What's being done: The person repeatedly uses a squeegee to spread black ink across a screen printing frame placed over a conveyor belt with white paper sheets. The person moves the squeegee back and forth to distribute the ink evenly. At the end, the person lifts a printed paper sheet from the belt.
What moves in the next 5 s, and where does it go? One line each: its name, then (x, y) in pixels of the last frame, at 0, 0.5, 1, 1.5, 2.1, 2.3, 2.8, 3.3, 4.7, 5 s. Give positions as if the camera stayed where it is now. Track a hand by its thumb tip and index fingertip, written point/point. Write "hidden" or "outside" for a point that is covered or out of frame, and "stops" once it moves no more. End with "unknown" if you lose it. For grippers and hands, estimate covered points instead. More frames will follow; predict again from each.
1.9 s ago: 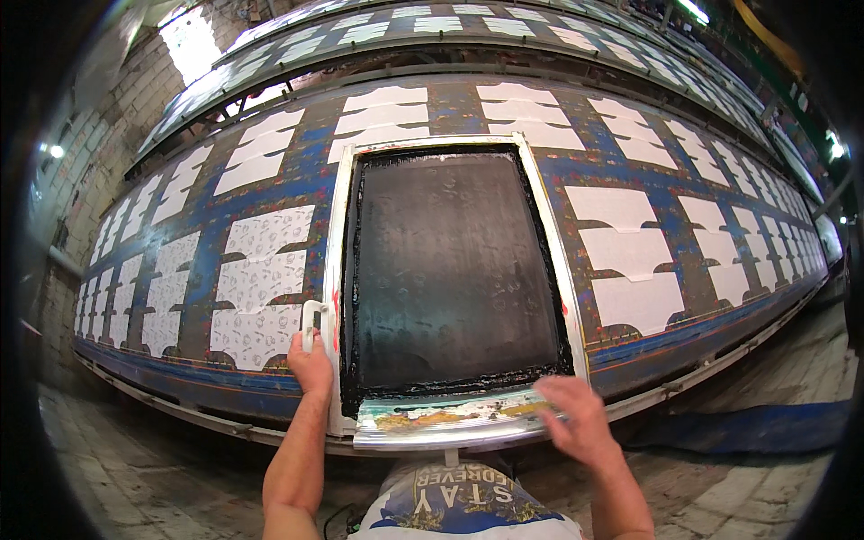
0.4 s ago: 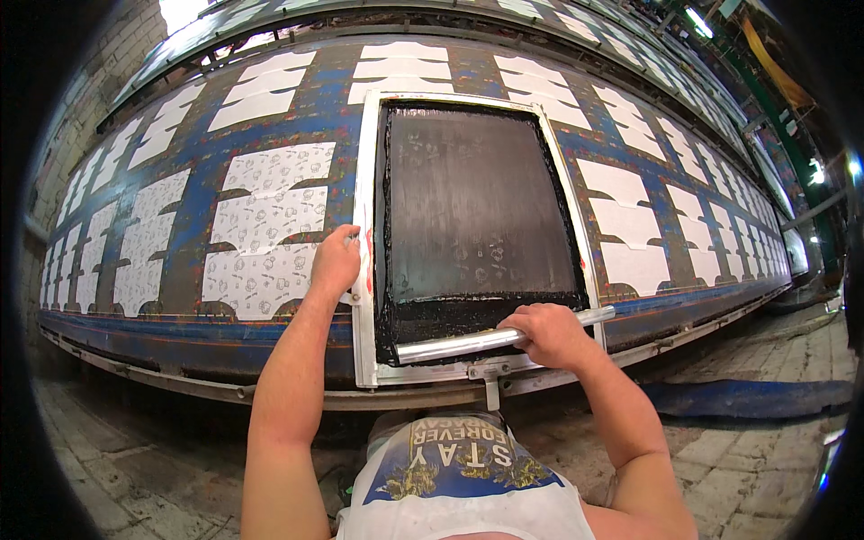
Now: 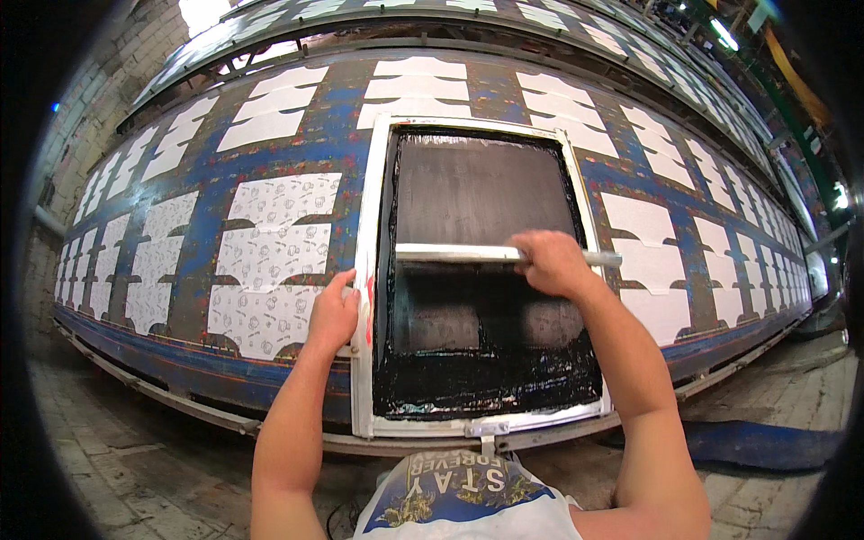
screen printing frame: (483, 263) (476, 253) (479, 257) (485, 268) (490, 270) (490, 269) (481, 264) (498, 262) (658, 270) (659, 273)
metal-handled squeegee: (506, 256) (489, 145) (489, 181) (502, 339) (511, 388) (510, 405) (487, 416) (490, 416) (654, 386) (655, 386)
left hand: (354, 292)/(352, 271) (350, 300)/(350, 278) (348, 299)/(348, 277) (350, 291)/(350, 271) (356, 282)/(355, 264) (354, 282)/(354, 264) (332, 277)/(335, 267) (325, 283)/(326, 278) (554, 278)/(545, 284) (568, 281)/(558, 284)
right hand: (522, 266)/(515, 254) (499, 151)/(487, 139) (505, 183)/(492, 176) (523, 344)/(502, 327) (536, 400)/(513, 383) (530, 423)/(507, 400) (557, 434)/(554, 406) (592, 388)/(594, 369) (698, 354)/(694, 348) (702, 354)/(698, 346)

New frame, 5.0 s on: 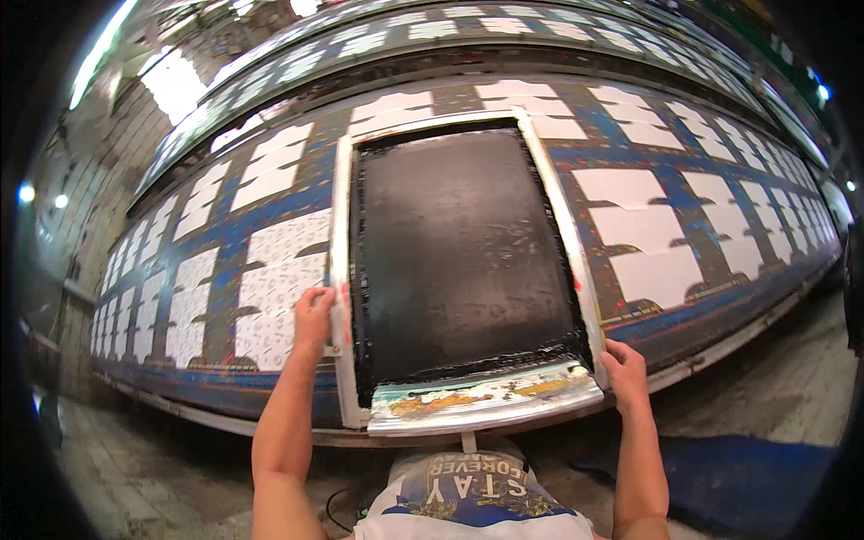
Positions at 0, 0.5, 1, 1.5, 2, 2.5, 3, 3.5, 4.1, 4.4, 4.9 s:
metal-handled squeegee: (486, 402) (482, 390) (493, 382) (492, 359) (492, 334) (455, 172) (452, 164) (454, 167) (484, 330) (488, 381) (488, 393)
left hand: (330, 290)/(332, 295) (352, 286)/(347, 292) (353, 296)/(350, 285) (354, 296)/(351, 286) (349, 302)/(346, 288) (344, 311)/(343, 295) (344, 309)/(342, 292) (343, 309)/(343, 292) (346, 301)/(344, 289) (350, 297)/(348, 286) (351, 294)/(347, 283)
right hand: (602, 353)/(601, 341) (593, 359)/(602, 330) (518, 398)/(492, 375) (511, 366)/(487, 347) (506, 347)/(496, 333) (468, 182)/(460, 169) (466, 165)/(452, 159) (468, 169)/(455, 166) (504, 330)/(480, 315) (509, 387)/(484, 367) (511, 403)/(483, 383)

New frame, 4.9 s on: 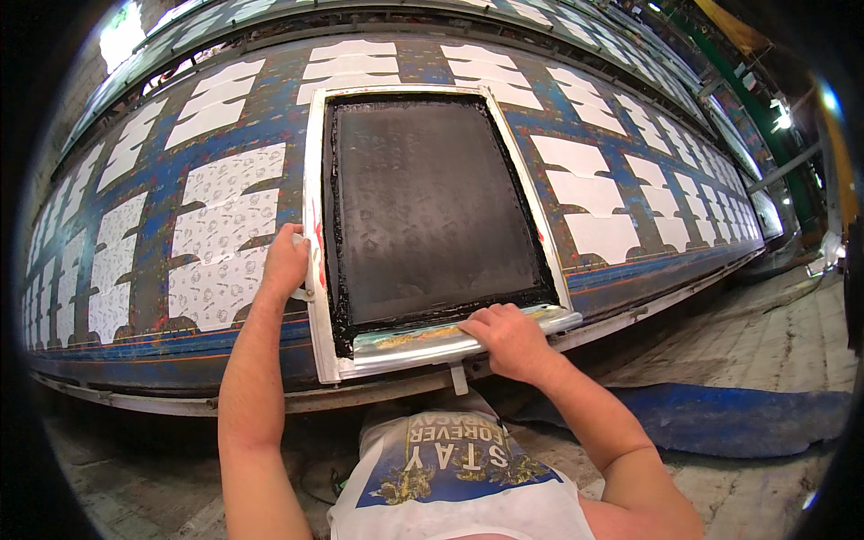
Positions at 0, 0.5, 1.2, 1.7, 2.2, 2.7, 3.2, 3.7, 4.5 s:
screen printing frame: (435, 213) (420, 218) (437, 204) (483, 186) (574, 185) (590, 192) (596, 197) (585, 196) (592, 205)
metal-handled squeegee: (467, 339) (470, 345) (470, 345) (502, 332) (593, 310) (607, 311) (603, 312) (615, 301) (615, 287)
left hand: (305, 241)/(299, 230) (282, 243)/(279, 247) (281, 238)/(284, 250) (293, 206)/(298, 222) (462, 191)/(457, 200) (520, 204)/(509, 210) (531, 211)/(516, 214) (518, 226)/(505, 211) (519, 225)/(509, 212)
right hand: (493, 347)/(465, 328) (564, 308)/(565, 282) (562, 306)/(557, 296) (593, 285)/(589, 273) (644, 272)/(641, 267) (659, 274)/(654, 268) (665, 275)/(663, 265) (651, 299)/(640, 283) (642, 282)/(633, 273)

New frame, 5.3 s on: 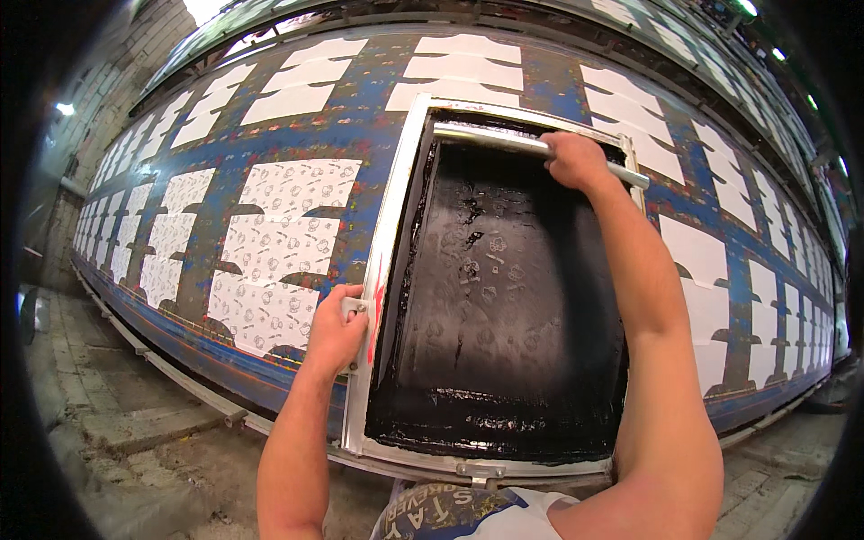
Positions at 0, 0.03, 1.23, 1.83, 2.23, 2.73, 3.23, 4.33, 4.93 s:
metal-handled squeegee: (540, 148) (540, 146) (522, 366) (521, 421) (503, 440) (491, 445) stops
left hand: (362, 315)/(361, 292) (362, 316)/(361, 292) (366, 300)/(366, 276) (369, 292)/(372, 269) (369, 289)/(371, 266) (355, 286)/(348, 267) (285, 382)/(285, 386) (415, 495)/(419, 497) (414, 502)/(421, 503)
right hand: (554, 162)/(543, 146) (554, 157)/(542, 142) (542, 386)/(526, 366) (538, 448)/(518, 428) (541, 476)/(515, 450) (588, 477)/(588, 463) (604, 524)/(599, 523) (579, 528)/(574, 523) (576, 535)/(570, 528)

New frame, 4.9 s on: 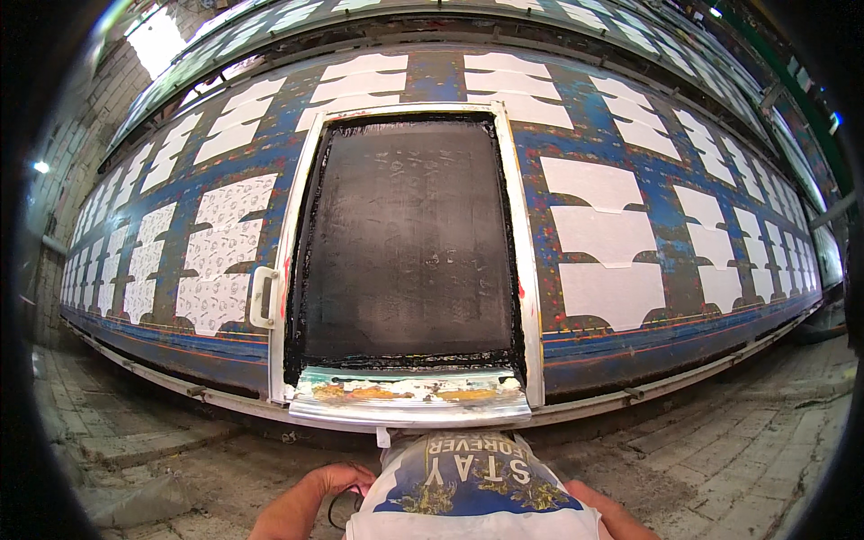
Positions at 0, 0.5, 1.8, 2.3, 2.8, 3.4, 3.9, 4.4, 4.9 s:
screen printing frame: (409, 243) (409, 243) (429, 235) (554, 224) (589, 236) (579, 237) (585, 238) (591, 237) (595, 242)
metal-handled squeegee: (409, 400) (409, 400) (429, 393) (589, 374) (632, 376) (627, 375) (636, 364) (635, 341) (638, 359)
left hand: (371, 484)/(380, 486) (283, 448)/(291, 445) (270, 243)/(271, 259) (420, 229)/(415, 237) (492, 251)/(484, 254) (503, 255)/(487, 255) (497, 265)/(488, 249) (501, 266)/(493, 250) (503, 268)/(495, 252)
right hand: (547, 504)/(541, 498) (594, 404)/(592, 397) (573, 357)/(570, 344) (664, 337)/(663, 330) (689, 342)/(686, 334) (681, 367)/(687, 341) (656, 373)/(647, 355) (651, 352)/(642, 335) (655, 364)/(642, 349)

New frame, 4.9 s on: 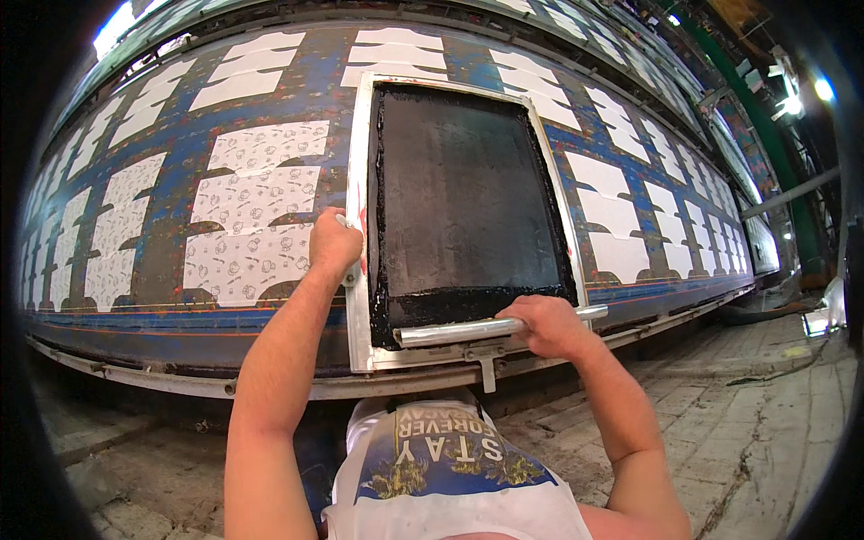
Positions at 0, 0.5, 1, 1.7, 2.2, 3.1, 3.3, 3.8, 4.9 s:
screen printing frame: (466, 207) (466, 206) (455, 200) (460, 206) (464, 211) (463, 214) (455, 214) (472, 205) (571, 199)
metal-handled squeegee: (502, 327) (490, 182) (464, 107) (467, 156) (490, 300) (489, 344) (484, 345) (475, 348) (576, 320)
left hand: (349, 231)/(344, 216) (343, 235)/(339, 222) (338, 246)/(332, 229) (337, 243)/(333, 226) (339, 238)/(334, 220) (332, 233)/(329, 216) (320, 234)/(316, 218) (316, 227)/(310, 226) (441, 197)/(438, 197)
right hand: (521, 332)/(502, 314) (504, 190)/(489, 175) (473, 112)/(461, 101) (484, 158)/(473, 150) (511, 303)/(496, 284) (516, 360)/(499, 338) (533, 363)/(526, 341) (571, 314)/(568, 303) (636, 289)/(631, 285)

